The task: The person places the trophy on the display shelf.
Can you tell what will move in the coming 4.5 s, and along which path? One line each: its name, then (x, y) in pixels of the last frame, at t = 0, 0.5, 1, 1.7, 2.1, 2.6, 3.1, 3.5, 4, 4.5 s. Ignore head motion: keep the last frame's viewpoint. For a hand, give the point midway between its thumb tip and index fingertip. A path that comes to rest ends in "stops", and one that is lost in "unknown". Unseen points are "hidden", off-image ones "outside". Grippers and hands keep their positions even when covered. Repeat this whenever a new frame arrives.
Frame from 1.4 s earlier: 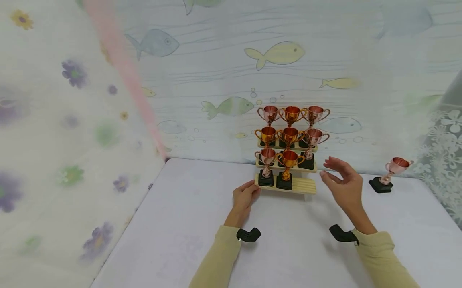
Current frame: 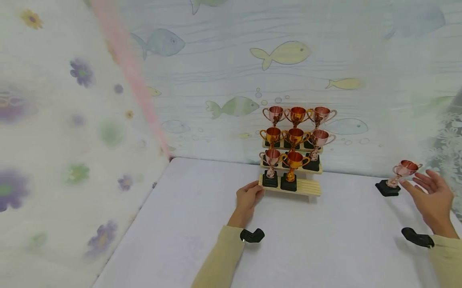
small rose-pink trophy with black base: (397, 178) (397, 178) (395, 176) (391, 176) (390, 177) (384, 181) (370, 181) (342, 180) (322, 179) (315, 176)
right hand: (415, 174) (406, 171) (401, 169) (399, 165) (394, 165) (391, 169) (377, 171) (347, 170) (324, 170) (317, 166)

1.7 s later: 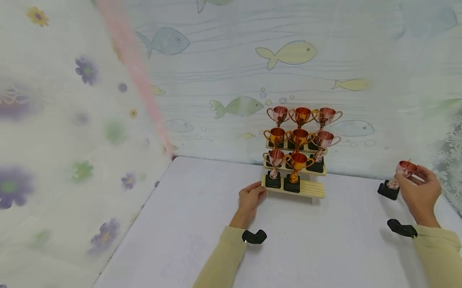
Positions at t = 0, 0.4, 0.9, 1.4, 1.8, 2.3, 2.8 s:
small rose-pink trophy with black base: (397, 179) (396, 180) (390, 184) (376, 184) (347, 182) (326, 181) (319, 178)
right hand: (405, 168) (400, 167) (397, 171) (383, 173) (352, 172) (328, 172) (322, 168)

